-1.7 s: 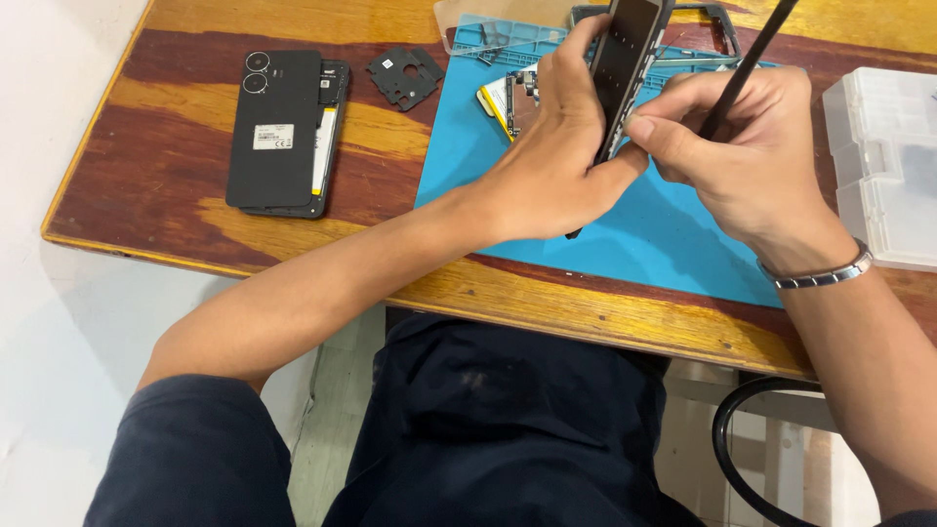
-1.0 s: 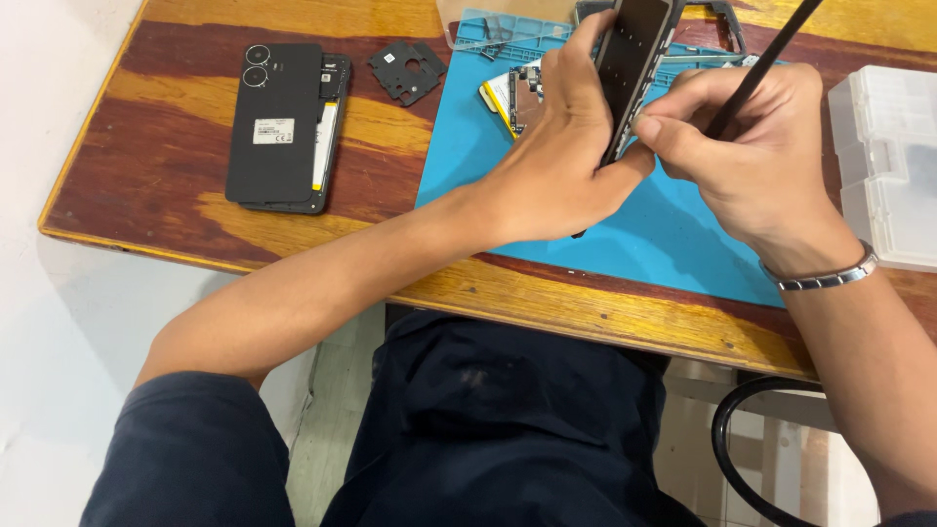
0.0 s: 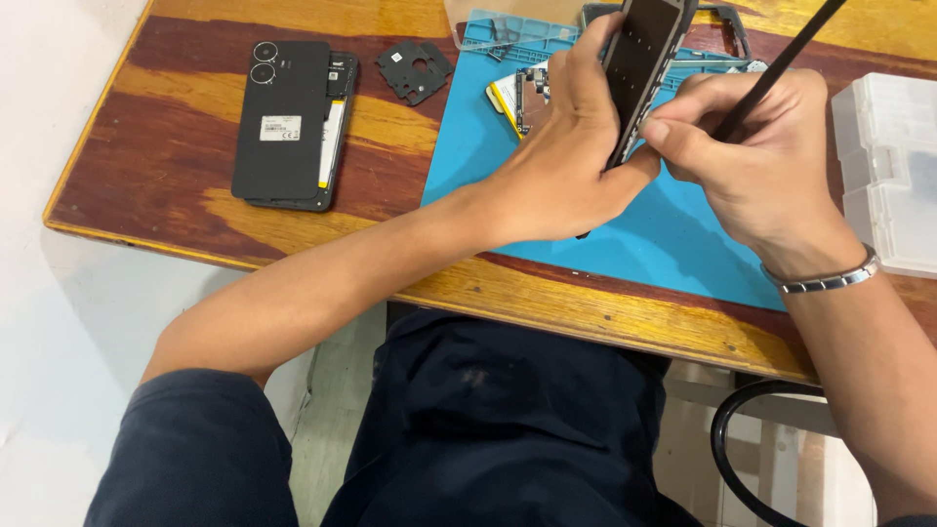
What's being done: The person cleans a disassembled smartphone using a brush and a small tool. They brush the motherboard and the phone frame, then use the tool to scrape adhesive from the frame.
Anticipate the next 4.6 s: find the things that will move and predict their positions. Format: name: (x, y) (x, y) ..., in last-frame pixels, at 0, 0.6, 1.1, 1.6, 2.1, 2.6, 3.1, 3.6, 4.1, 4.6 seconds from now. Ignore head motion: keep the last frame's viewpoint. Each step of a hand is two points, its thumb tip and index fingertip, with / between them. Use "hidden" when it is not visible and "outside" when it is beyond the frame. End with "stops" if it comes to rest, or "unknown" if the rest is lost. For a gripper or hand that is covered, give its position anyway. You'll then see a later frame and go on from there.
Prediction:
smartphone mid-frame chassis: (646, 73) (602, 75) (640, 85) (638, 88) (637, 87) (640, 87) (642, 88) (643, 87) (635, 79) (636, 78)
black cleaning brush: (780, 63) (848, 27) (843, 18) (835, 32) (835, 38) (843, 38) (848, 38) (852, 37) (830, 40) (827, 39)
left hand: (649, 155)/(616, 13) (626, 38)/(646, 35) (636, 49)/(662, 44) (649, 87)/(660, 39) (655, 89)/(651, 45) (658, 94)/(655, 30) (659, 93)/(652, 30) (659, 92)/(652, 29) (657, 78)/(647, 8) (657, 75)/(645, 15)
right hand: (653, 126)/(657, 143) (768, 19)/(736, 44) (697, 87)/(687, 94) (689, 94)/(689, 118) (691, 95)/(694, 119) (691, 95)/(692, 110) (696, 95)/(698, 113) (695, 94)/(696, 113) (684, 101)/(687, 116) (687, 98)/(689, 114)

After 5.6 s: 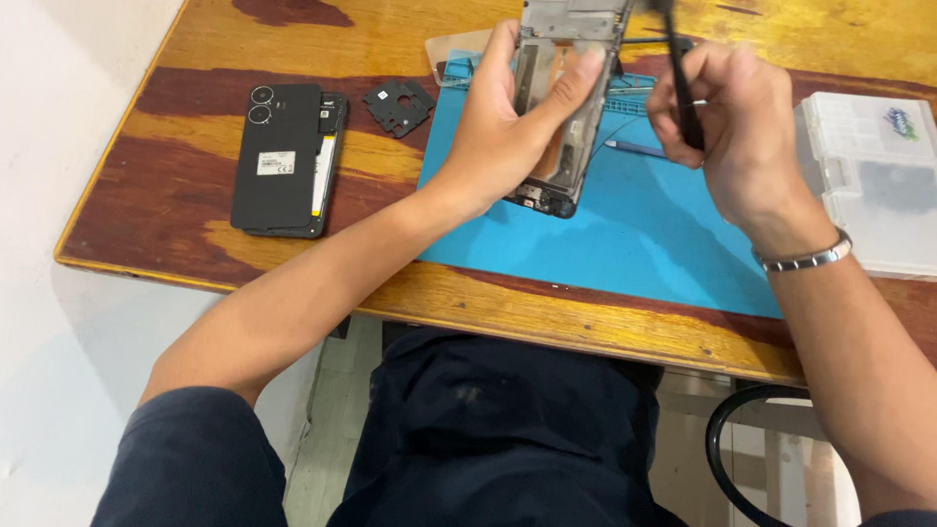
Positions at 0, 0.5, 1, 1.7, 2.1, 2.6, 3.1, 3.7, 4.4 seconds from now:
smartphone mid-frame chassis: (564, 91) (591, 101) (552, 147) (561, 125) (584, 172) (567, 174) (547, 162) (490, 115) (426, 120)
black cleaning brush: (678, 70) (714, 31) (662, 122) (664, 118) (630, 150) (613, 190) (601, 193) (672, 122) (691, 151)
thin black antenna cable: (615, 133) (599, 175) (587, 209) hidden hidden hidden hidden hidden hidden
left hand: (585, 72)/(574, 30) (596, 54)/(605, 44) (586, 121)/(578, 94) (558, 78)/(569, 74) (561, 94)/(601, 114) (510, 49)/(608, 88) (488, 34)/(587, 67) outside/(489, 32) outside/(424, 30)
right hand: (742, 44)/(678, 109) (733, 24)/(731, 109) (666, 121)/(725, 158) (657, 135)/(689, 154) (609, 167)/(634, 164) (610, 191)/(666, 195) (608, 188)/(659, 192) (684, 138)/(694, 125) (588, 211)/(593, 185)

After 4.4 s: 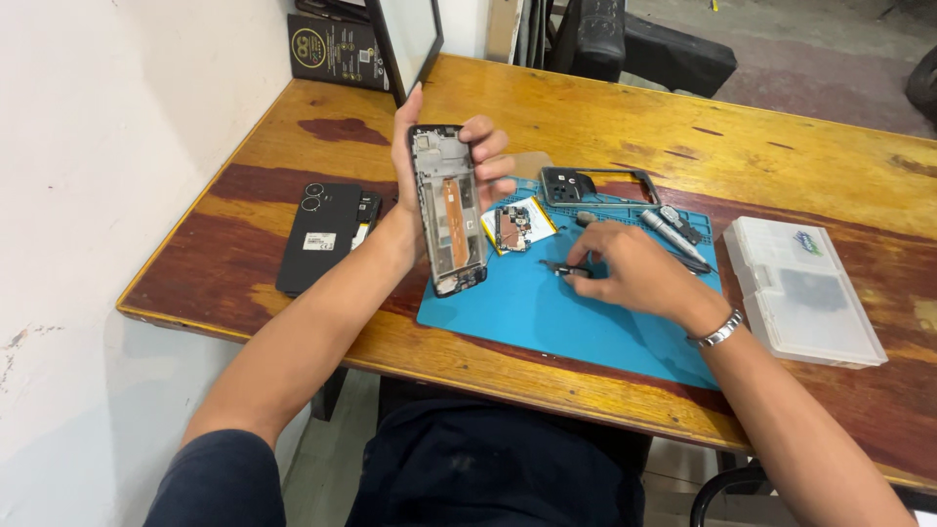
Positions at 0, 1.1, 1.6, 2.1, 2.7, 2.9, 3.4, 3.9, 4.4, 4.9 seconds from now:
smartphone mid-frame chassis: (448, 209) (455, 221) (454, 222) (479, 243) (495, 240) (502, 238) (551, 254) (547, 229) (492, 163) (488, 158)
small black circuit board: (568, 269) (572, 273) (594, 253) (603, 263) (603, 263) (603, 263) (603, 263) (603, 263) (592, 260) (543, 246)
thin black antenna cable: hidden hidden hidden hidden (531, 283) (551, 267) hidden hidden hidden hidden
left hand: (409, 96)/(452, 148) (402, 98)/(461, 153) (406, 102)/(460, 155) (463, 163)/(490, 174) (488, 152)/(526, 170) (501, 141)/(555, 170) (575, 192)/(591, 238) (552, 188)/(562, 200) (468, 113)/(492, 129) (459, 107)/(483, 111)
right hand: (572, 286)/(576, 266) (563, 285)/(562, 272) (584, 265)/(576, 247) (523, 307)/(525, 265) (549, 287)/(557, 279) (580, 264)/(583, 258) (578, 239)/(587, 229) (653, 189)/(658, 185) (609, 276)/(606, 259) (549, 263)/(554, 248)

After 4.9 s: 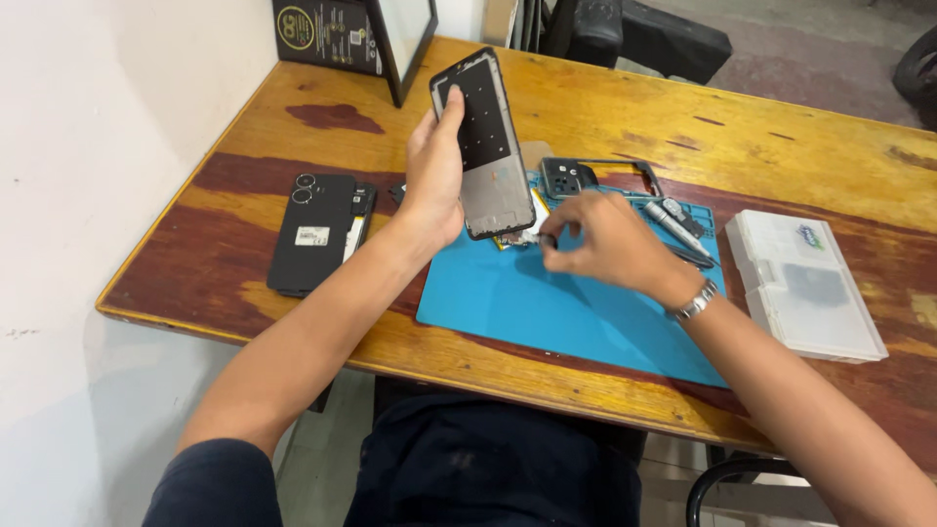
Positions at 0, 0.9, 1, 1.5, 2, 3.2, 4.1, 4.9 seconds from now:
smartphone mid-frame chassis: (483, 145) (522, 299) stops
blue-handled scraper tool: (671, 236) (663, 202) (662, 198) (635, 212) (601, 225) (594, 233) (588, 236) (586, 241)
left hand: (453, 90)/(478, 95) (573, 296)/(562, 262) (575, 305)/(576, 268) (514, 342)/(549, 254) (500, 332)/(537, 266) stops
right hand: (545, 255)/(551, 239) (616, 232)/(618, 225) (623, 205)/(630, 195) (631, 210)/(622, 192) (605, 226)/(599, 209) (606, 233)/(597, 221) (592, 233)/(586, 234) (587, 240)/(584, 235)

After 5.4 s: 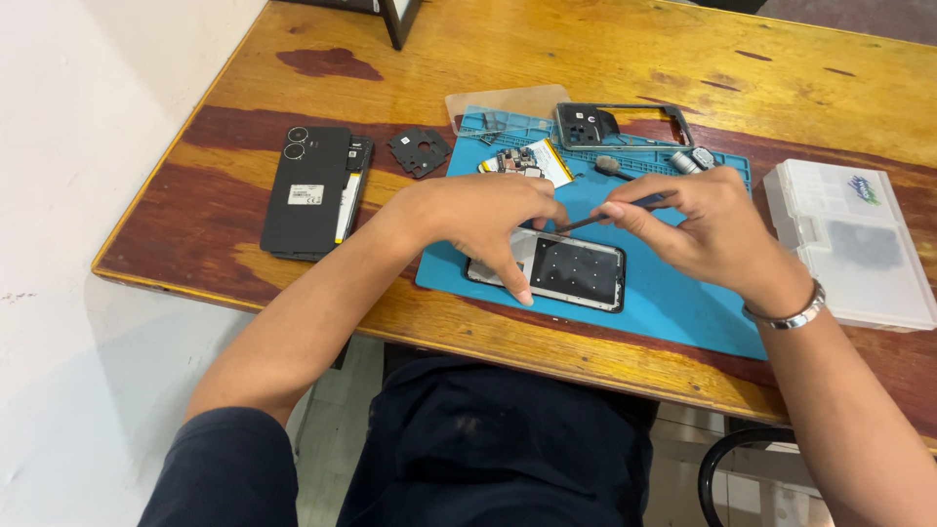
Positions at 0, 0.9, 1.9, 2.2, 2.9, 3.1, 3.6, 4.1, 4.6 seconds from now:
smartphone mid-frame chassis: (546, 268) (543, 268) (549, 263) (547, 263) (544, 266) (544, 266) (543, 264) (529, 276) (540, 287)
blue-handled scraper tool: (615, 212) (604, 213) (612, 209) (620, 211) (636, 202) (641, 196) (648, 204) (677, 150) (670, 158)
left hand: (514, 304)/(557, 231) (513, 303)/(551, 230) (522, 299)/(565, 223) (520, 301)/(561, 232) (518, 303)/(555, 234) (518, 303)/(552, 236) (518, 300)/(550, 236) (565, 256)/(542, 217) (572, 272)/(544, 209)
right hand: (607, 211)/(604, 206) (589, 207)/(586, 201) (597, 225)/(597, 227) (603, 220)/(613, 219) (613, 206)/(630, 202) (627, 175)/(643, 182) (645, 166)/(645, 154) (670, 119)/(670, 95) (672, 133)/(659, 108)

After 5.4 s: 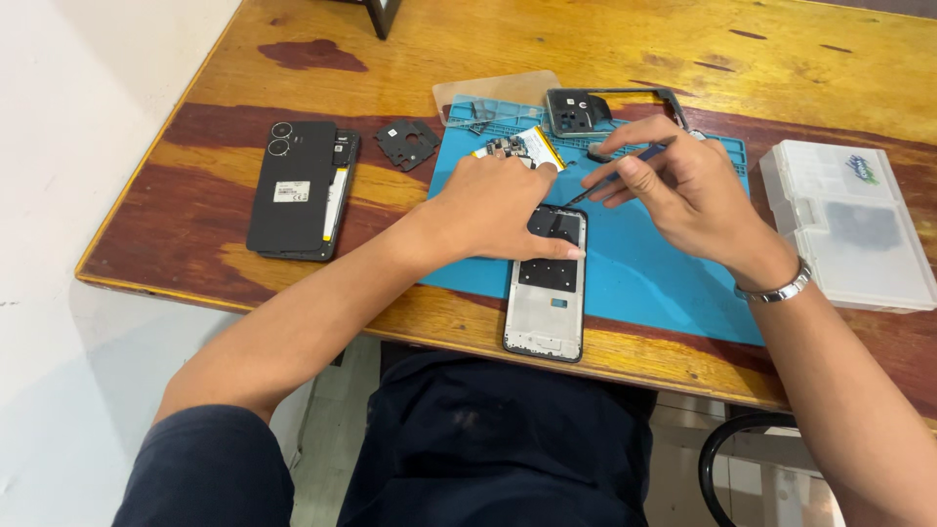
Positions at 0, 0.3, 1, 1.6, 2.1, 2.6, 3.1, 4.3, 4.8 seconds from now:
smartphone mid-frame chassis: (546, 284) (545, 283) (545, 284) (545, 283) (544, 284) (564, 288) (570, 289) (576, 291) (578, 292)
blue-handled scraper tool: (622, 171) (626, 171) (631, 172) (631, 164) (621, 179) (646, 152) (630, 158) (623, 166) (619, 167)
left hand: (576, 262)/(532, 189) (574, 262)/(531, 190) (576, 262)/(528, 194) (576, 262)/(526, 190) (574, 262)/(530, 187) (569, 249)/(530, 206) (567, 252)/(527, 218) (566, 258)/(512, 218) (571, 259)/(530, 217)
right hand: (620, 164)/(607, 152) (624, 163)/(614, 149) (623, 165)/(621, 171) (624, 134)/(635, 152) (607, 154)/(628, 170) (611, 165)/(615, 169) (593, 172)/(601, 179) (588, 174)/(600, 181) (584, 178)/(596, 188)

